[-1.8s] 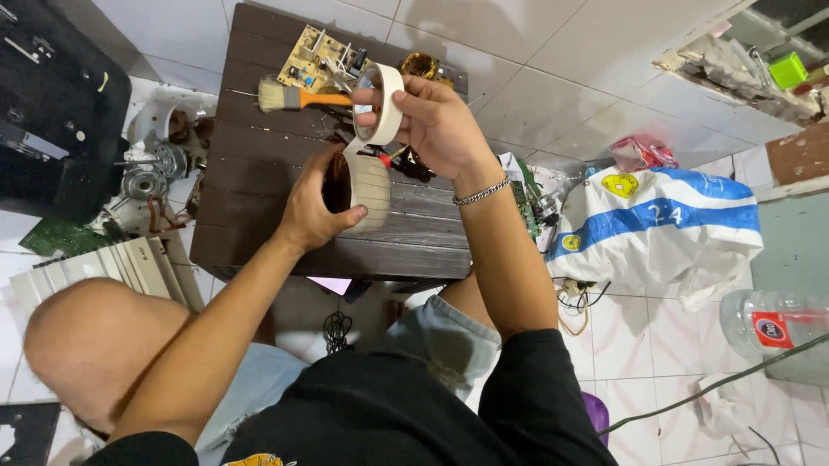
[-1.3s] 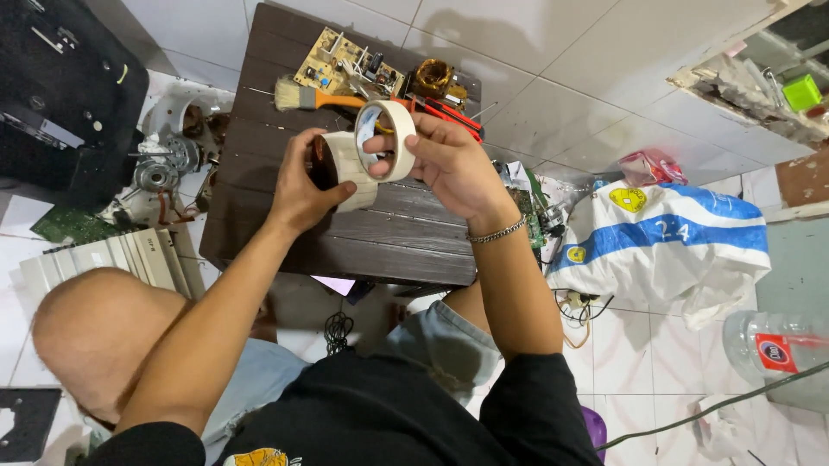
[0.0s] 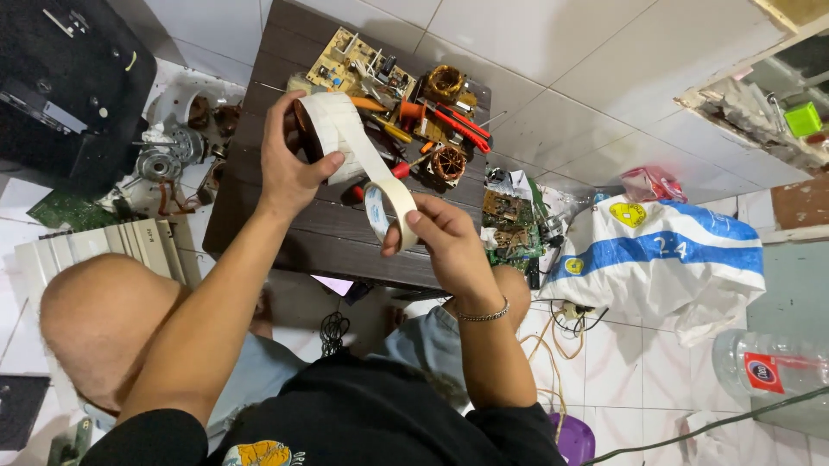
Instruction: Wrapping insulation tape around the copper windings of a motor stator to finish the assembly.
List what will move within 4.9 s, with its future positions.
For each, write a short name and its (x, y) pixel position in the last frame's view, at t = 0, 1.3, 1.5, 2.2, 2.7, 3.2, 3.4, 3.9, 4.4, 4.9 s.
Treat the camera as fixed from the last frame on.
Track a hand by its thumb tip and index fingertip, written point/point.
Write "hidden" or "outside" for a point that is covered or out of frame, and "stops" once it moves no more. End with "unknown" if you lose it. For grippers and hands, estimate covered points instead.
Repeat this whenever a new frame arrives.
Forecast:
roll of cream masking tape: (390, 214) (378, 224) (381, 225) (390, 232) (364, 220) (358, 197) (362, 196) (378, 176) (399, 161) (404, 141)
left hand: (351, 153)/(304, 88) (333, 140)/(314, 102) (336, 139)/(313, 103) (341, 144)/(301, 91) (318, 134)/(305, 108) (288, 115)/(319, 107) (312, 125)/(334, 123) (299, 112)/(334, 112) (287, 110)/(337, 107) (282, 117)/(350, 116)
right hand: (412, 214)/(394, 200) (375, 193)/(374, 201) (375, 195)/(375, 203) (389, 196)/(387, 204) (365, 193)/(365, 202) (350, 179)/(350, 187) (353, 173)/(352, 183) (365, 176)/(369, 169) (385, 174)/(392, 148) (397, 159)/(402, 153)

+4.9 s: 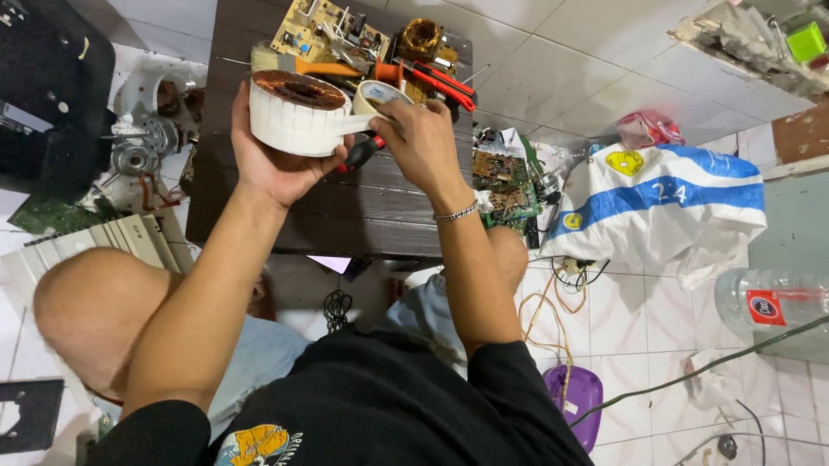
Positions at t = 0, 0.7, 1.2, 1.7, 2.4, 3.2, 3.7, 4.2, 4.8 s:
copper-wound ring stator wrapped in white tape: (299, 113) (297, 125) (329, 148) (361, 158) (337, 129) (300, 105) (297, 102) (289, 99) (282, 96)
roll of cream masking tape: (381, 105) (357, 85) (349, 81) (361, 67) (384, 97) (373, 176) (389, 189) (376, 212) (363, 181)
left hand: (244, 88)/(320, 82) (248, 85)/(321, 98) (295, 123)/(330, 125) (374, 195)/(329, 90) (368, 173)/(318, 84) (344, 148)/(260, 64) (337, 147)/(249, 58) (332, 151)/(249, 54) (306, 130)/(243, 55)
right hand: (375, 125)/(380, 119) (361, 114)/(366, 104) (375, 117)/(348, 80) (375, 77)/(367, 58) (410, 127)/(406, 98) (386, 189)/(376, 204) (399, 188)/(392, 205) (385, 208)/(380, 225) (357, 180)/(354, 156)

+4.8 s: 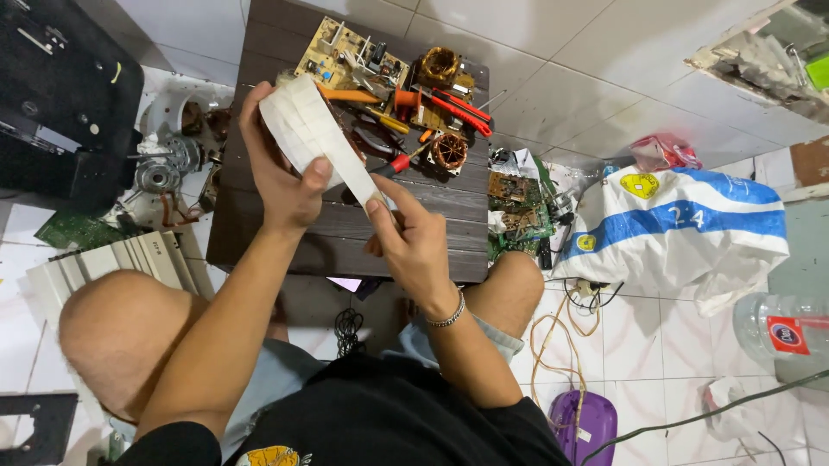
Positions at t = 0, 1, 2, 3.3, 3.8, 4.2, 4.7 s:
copper-wound ring stator wrapped in white tape: (302, 127) (297, 124) (300, 135) (308, 153) (339, 167) (366, 184) (368, 185)
roll of cream masking tape: (378, 207) (381, 157) (380, 111) (380, 106) (369, 92) stops
left hand: (324, 159)/(267, 88) (240, 119)/(274, 100) (243, 116)/(299, 103) (274, 128)/(324, 119) (292, 147)/(341, 125) (370, 220)/(355, 131) (384, 221)/(349, 137)
right hand: (372, 207)/(369, 183) (371, 179)/(374, 168) (373, 146)/(376, 130) (372, 143)/(368, 126) (367, 109)/(361, 80) (384, 91)/(374, 53) (392, 117)/(380, 62)

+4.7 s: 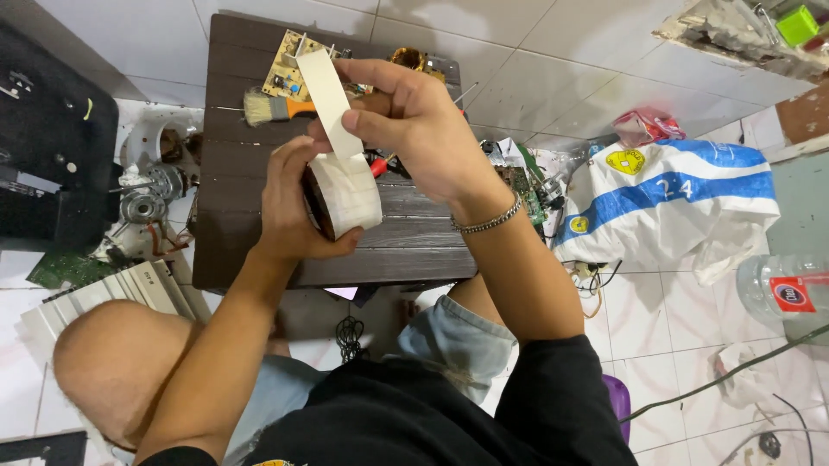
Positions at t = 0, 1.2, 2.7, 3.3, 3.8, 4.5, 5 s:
copper-wound ring stator wrapped in white tape: (343, 193) (286, 164) (259, 122) (257, 160) (252, 157) (236, 149) (242, 157)
roll of cream masking tape: (328, 98) (359, 249) (326, 134) (321, 164) (319, 170) (307, 170) (366, 162)
left hand: (366, 226)/(317, 147) (320, 196)/(247, 123) (239, 116)/(267, 95) (230, 135)/(247, 159) (244, 131)/(212, 170) (258, 131)/(210, 142) (237, 129)/(207, 156)
right hand: (353, 123)/(334, 69) (359, 257)/(364, 228) (312, 113)/(309, 107) (292, 143)/(294, 146) (288, 148)/(288, 143) (262, 143)/(269, 143) (359, 156)/(361, 151)

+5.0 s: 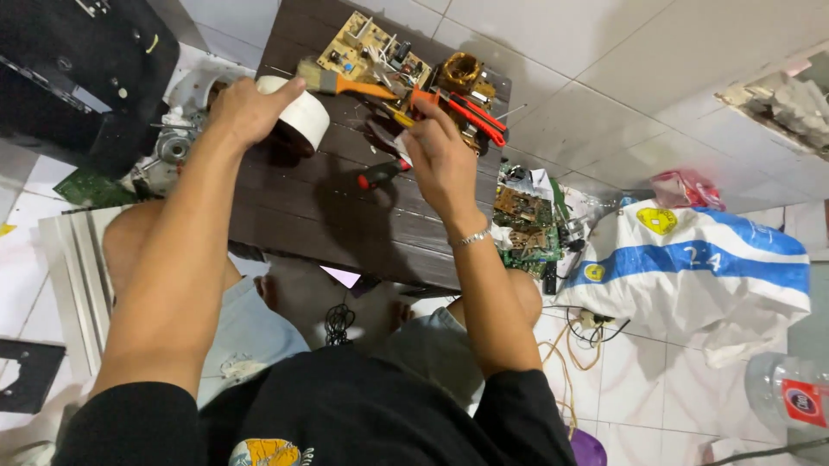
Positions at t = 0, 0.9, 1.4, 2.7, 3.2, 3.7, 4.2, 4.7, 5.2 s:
copper-wound ring stator wrapped in white tape: (295, 114) (313, 116) (314, 121) (271, 161) (269, 153) (274, 154) (306, 142) stops
roll of cream masking tape: (411, 149) (430, 212) (429, 217) (429, 217) (429, 217) (429, 217) (434, 214) (410, 208) (421, 212)
left hand: (299, 86)/(262, 105) (346, 95)/(291, 72) (331, 94)/(299, 87) (254, 132)/(261, 120) (235, 137)/(244, 115) (224, 118)/(216, 94) (290, 126)/(273, 105) (392, 200)/(392, 190) (377, 188)/(378, 187)
right hand: (408, 139)/(412, 134) (400, 211)/(407, 197) (368, 171)/(378, 156) (289, 135)/(274, 119) (299, 137)/(299, 113) (335, 142)/(344, 122) (413, 233)/(422, 221) (401, 222)/(409, 219) (392, 209)/(421, 184)

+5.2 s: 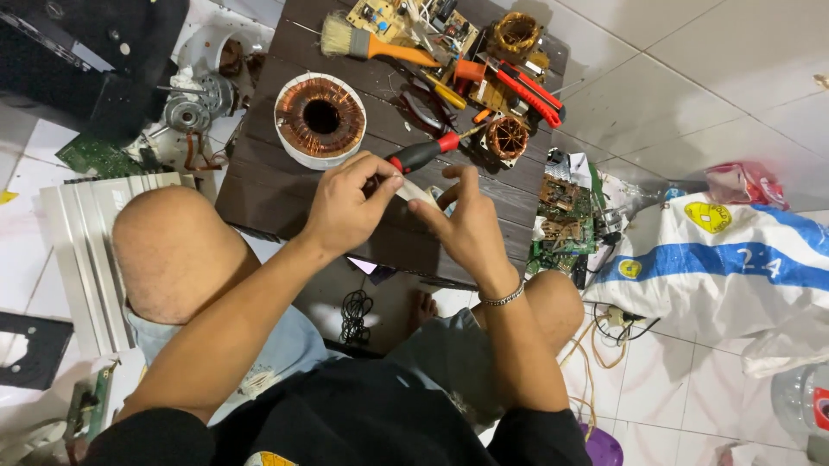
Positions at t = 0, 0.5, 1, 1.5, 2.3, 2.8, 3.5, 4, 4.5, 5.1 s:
roll of cream masking tape: (443, 206) (384, 165) (368, 166) (365, 173) (364, 181) (373, 166) (360, 177) (371, 176) (362, 167) (360, 166)
left hand: (399, 182)/(400, 181) (317, 108)/(311, 108) (312, 110)/(300, 102) (312, 120)/(311, 122) (313, 164)/(321, 122) (323, 144)/(309, 107) (298, 109)/(296, 106) (282, 85)/(295, 105) (308, 90)/(294, 102) (345, 138)/(293, 71)
right hand: (414, 205)/(446, 177) (382, 184)/(379, 141) (361, 180)/(360, 146) (359, 192)/(357, 153) (360, 197)/(358, 159) (372, 177)/(364, 148) (353, 167)/(341, 147) (366, 172)/(352, 152) (356, 172)/(342, 146) (358, 171)/(354, 148)

